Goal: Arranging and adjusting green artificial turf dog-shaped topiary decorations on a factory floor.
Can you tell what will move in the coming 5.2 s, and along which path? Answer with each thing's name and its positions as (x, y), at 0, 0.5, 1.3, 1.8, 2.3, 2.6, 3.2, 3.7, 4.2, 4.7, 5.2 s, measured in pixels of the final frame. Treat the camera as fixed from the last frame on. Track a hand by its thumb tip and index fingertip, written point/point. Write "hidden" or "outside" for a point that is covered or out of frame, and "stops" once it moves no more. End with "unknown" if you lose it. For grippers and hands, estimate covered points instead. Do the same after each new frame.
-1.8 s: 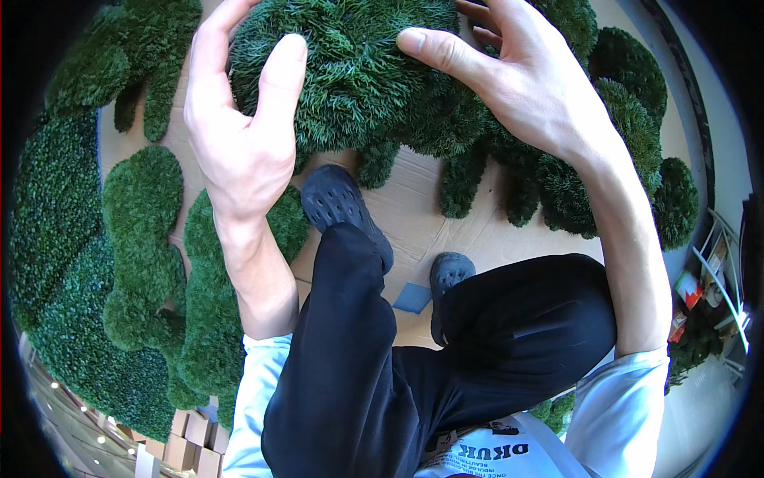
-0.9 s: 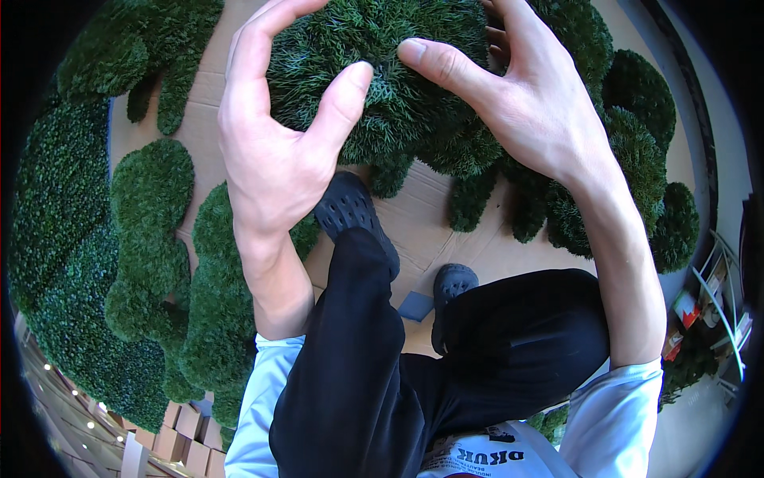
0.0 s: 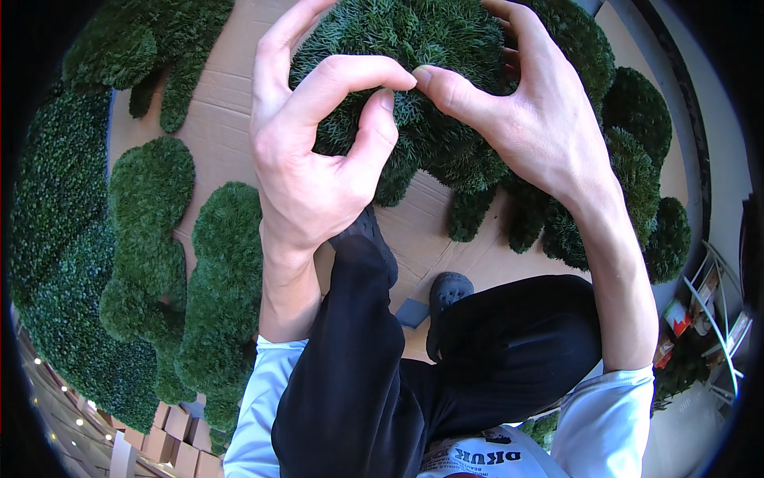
green artificial turf dog topiary: (400, 78) (406, 67) (402, 58) (397, 48) (404, 48) (403, 54) (455, 64) (484, 73) (487, 85) (491, 92) (480, 86)
left hand: (378, 95)/(390, 51) (376, 101)/(388, 83) (372, 110)/(384, 89) (371, 113)/(382, 95) (340, 98)/(328, 59) (341, 46)/(337, 2) (457, 185)/(443, 37) (474, 167)/(467, 48) (490, 190)/(480, 49) (496, 191)/(489, 53) (482, 167)/(470, 44)
right hand: (398, 78)/outside (402, 92)/(496, 12) (426, 85)/(485, 8) (429, 87)/(491, 16) (433, 87)/(493, 13) (433, 52)/(497, 12) (543, 121)/(547, 53) (558, 119)/(561, 60) (517, 173)/(563, 40) (523, 162)/(569, 48) (515, 153)/(557, 39)

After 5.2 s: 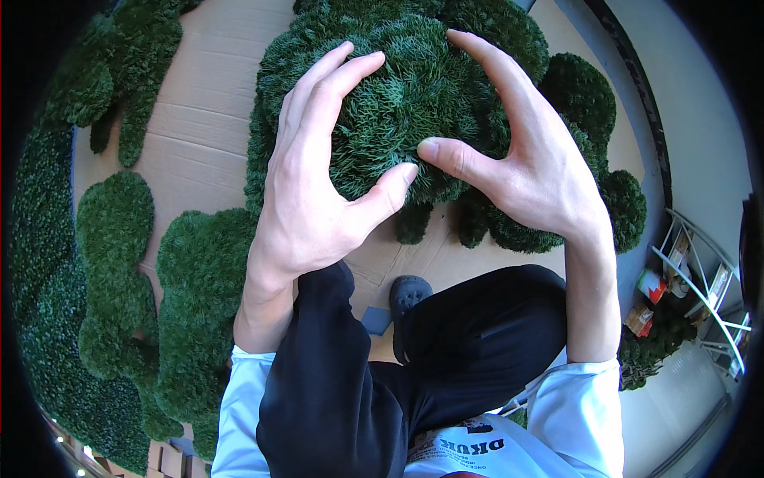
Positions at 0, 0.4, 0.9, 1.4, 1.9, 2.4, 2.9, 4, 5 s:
green artificial turf dog topiary: (384, 93) (382, 96) (388, 93) (389, 90) (390, 89) (397, 81) (434, 89) (424, 115) (387, 133)
right hand: (426, 149)/(459, 34) (425, 163)/(461, 35) (431, 158)/(458, 32) (434, 151)/(458, 33) (437, 147)/(457, 34) (481, 429)/(464, 392) outside outside (423, 159)/(482, 82)

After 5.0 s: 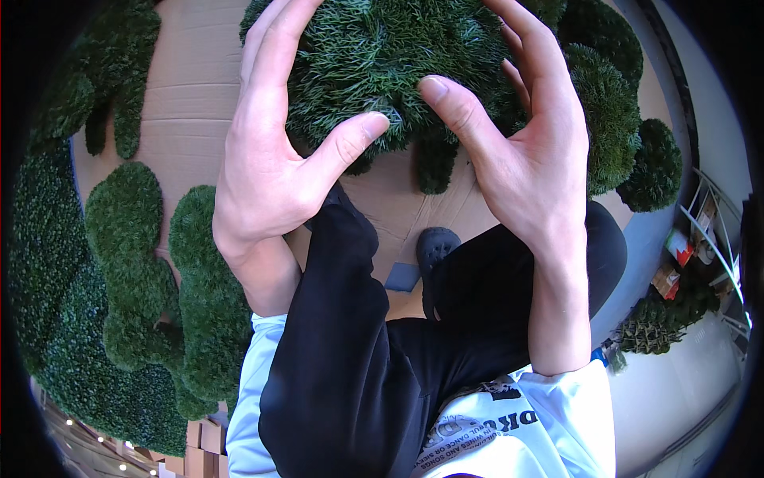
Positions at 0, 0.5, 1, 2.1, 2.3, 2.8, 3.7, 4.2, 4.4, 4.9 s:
green artificial turf dog topiary: (388, 60) (392, 64) (395, 69) (408, 61) (402, 61) (387, 77) (398, 76) (388, 67) (393, 71) (402, 76)
left hand: (372, 122)/outside (443, 104)/outside (434, 111)/outside (406, 83)/outside (401, 129)/outside (383, 121)/outside (386, 132)/outside (399, 125)/outside (392, 123)/outside (390, 126)/outside
right hand: (437, 88)/outside (438, 95)/outside (424, 102)/outside (427, 110)/outside (424, 102)/outside (416, 111)/outside (452, 113)/outside (422, 112)/outside (402, 113)/outside (409, 103)/outside

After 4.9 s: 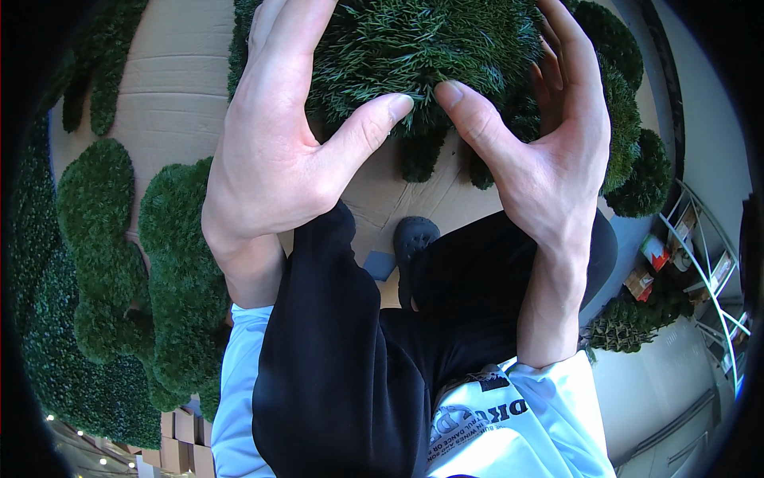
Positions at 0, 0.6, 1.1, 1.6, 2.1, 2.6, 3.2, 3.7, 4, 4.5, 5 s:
green artificial turf dog topiary: (418, 50) (420, 56) (416, 58) (420, 62) (414, 47) (410, 58) (398, 59) (376, 26) outside outside outside
left hand: (396, 104)/outside (428, 91)/outside (449, 63)/outside (431, 94)/outside (389, 118)/outside (371, 118)/outside (397, 150)/outside (351, 106)/outside (380, 152)/(353, 7) (138, 44)/outside unknown
right hand: (421, 81)/outside (444, 89)/outside (434, 87)/outside (415, 90)/outside (375, 106)/outside (442, 113)/outside (514, 49)/(551, 3) (511, 48)/(556, 4) (510, 56)/(563, 7) (533, 4)/outside outside/(416, 13)

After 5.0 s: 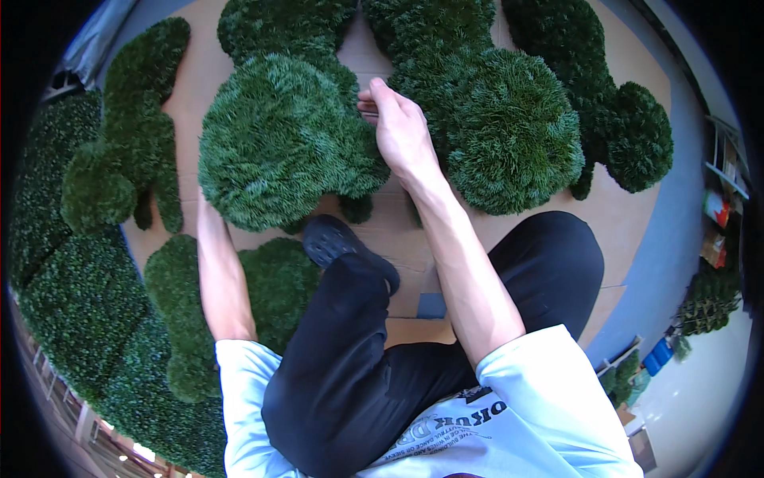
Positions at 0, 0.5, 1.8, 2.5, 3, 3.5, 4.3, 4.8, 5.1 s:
green artificial turf dog topiary: (286, 114) (253, 128) (210, 157) (219, 155) (226, 154) (289, 126) (246, 135) (189, 147) (212, 117)
left hand: (170, 113)/(219, 83) (122, 185)/(150, 140) (109, 170)/(103, 154) unknown
right hand: (374, 79)/(360, 99) (310, 109)/(303, 119) (265, 87)/(265, 97) (293, 66)/(300, 66) (323, 85)/(311, 100) (352, 58)/(351, 68) (234, 81)/(290, 34) (208, 101)/(242, 20) (241, 54)/(282, 4)

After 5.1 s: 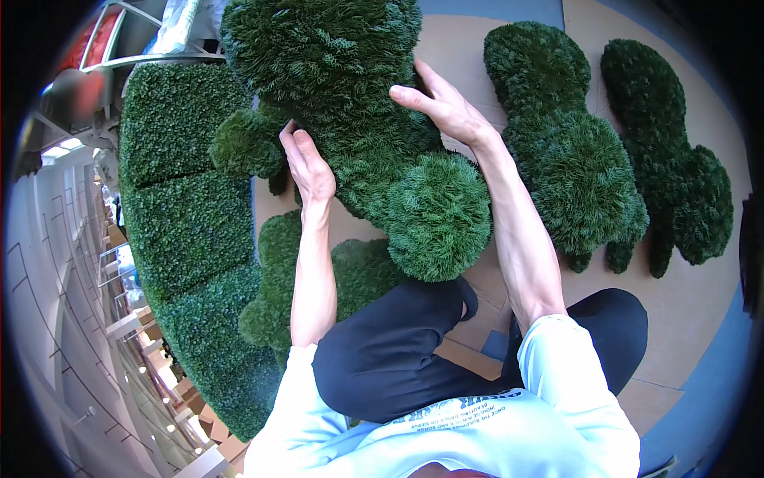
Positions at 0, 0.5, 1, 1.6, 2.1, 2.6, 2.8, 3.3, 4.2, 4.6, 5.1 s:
green artificial turf dog topiary: (364, 125) (323, 130) (302, 145) (335, 125) (349, 124) (355, 146) (364, 149) (328, 154) (317, 170) (334, 153) (350, 143)
left hand: (295, 130)/(296, 117) (252, 143)/(281, 121) (255, 164)/(265, 150) (198, 177)/(172, 121) (345, 143)/(230, 39) (386, 156)/(249, 29) (362, 140)/(238, 32) (302, 174)/(206, 81) (302, 188)/(204, 92) (217, 198)/(146, 101) (199, 115)/(221, 91)
right hand: (390, 91)/(420, 56) (337, 138)/(383, 75) (426, 52)/(398, 59) (426, 77)/(396, 68) (467, 34)/(425, 29) (397, 97)/outside (401, 128)/(428, 7) (374, 172)/(408, 29) (345, 209)/(407, 30) (409, 179)/(464, 48) (431, 155)/(492, 33)

